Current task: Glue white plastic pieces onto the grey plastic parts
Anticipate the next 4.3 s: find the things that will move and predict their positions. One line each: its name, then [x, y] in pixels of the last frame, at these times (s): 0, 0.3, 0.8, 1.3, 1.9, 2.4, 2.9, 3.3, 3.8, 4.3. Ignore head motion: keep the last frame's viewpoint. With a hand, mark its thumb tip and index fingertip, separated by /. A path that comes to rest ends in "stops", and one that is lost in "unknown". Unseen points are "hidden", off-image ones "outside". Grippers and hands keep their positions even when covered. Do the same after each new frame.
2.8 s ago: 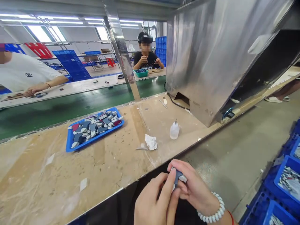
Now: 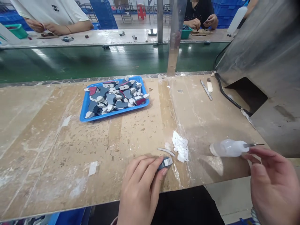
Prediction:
grey plastic part with white ends: [165, 164] [166, 157] [169, 160] [169, 162] [170, 164] [169, 164] [176, 174] [175, 170] [175, 168] [174, 166]
translucent glue bottle with needle tip: [228, 148] [228, 150] [240, 158] [238, 182] [217, 182] [226, 185] [234, 173] [244, 181] [241, 185] [235, 189]
left hand: [161, 168]/[165, 161] [163, 164]/[164, 161] [161, 169]/[169, 167] [162, 170]/[170, 174] [164, 170]/[170, 174] [165, 171]/[171, 174] [170, 181]/[177, 177] [172, 175]/[176, 175] [171, 172]/[174, 175] [170, 165]/[174, 172]
right hand: [249, 165]/[254, 155] [210, 155]/[216, 143] [241, 169]/[244, 156] [237, 190]/[225, 176] [219, 205]/[209, 178] [242, 202]/[215, 177] [218, 182]/[216, 160] [224, 179]/[223, 167] [219, 183]/[218, 172] [213, 195]/[214, 175]

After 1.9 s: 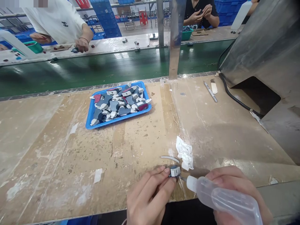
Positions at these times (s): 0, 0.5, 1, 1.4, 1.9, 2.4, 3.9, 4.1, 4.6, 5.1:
grey plastic part with white ends: [174, 172] [174, 172] [181, 184] [180, 179] [179, 177] [178, 175] [177, 175] [180, 181] [171, 190] outside
translucent glue bottle with needle tip: [226, 200] [236, 203] [245, 189] [257, 199] [255, 205] [247, 210] [263, 198] [248, 166] [241, 155] [241, 155]
left hand: [168, 179]/[175, 183] [169, 180]/[176, 183] [174, 191]/[182, 187] [177, 185]/[181, 184] [175, 182]/[179, 185] [174, 174]/[179, 182] [171, 177]/[176, 183] [170, 188]/[176, 175] [159, 197]/[167, 187] outside
right hand: outside/[217, 191] [257, 224]/[224, 190] [227, 197]/[224, 170] [234, 194]/[232, 179] [228, 200]/[226, 185] [222, 213]/[222, 190] [253, 200]/[266, 179] [239, 171]/[247, 160] [233, 161]/[255, 144] outside

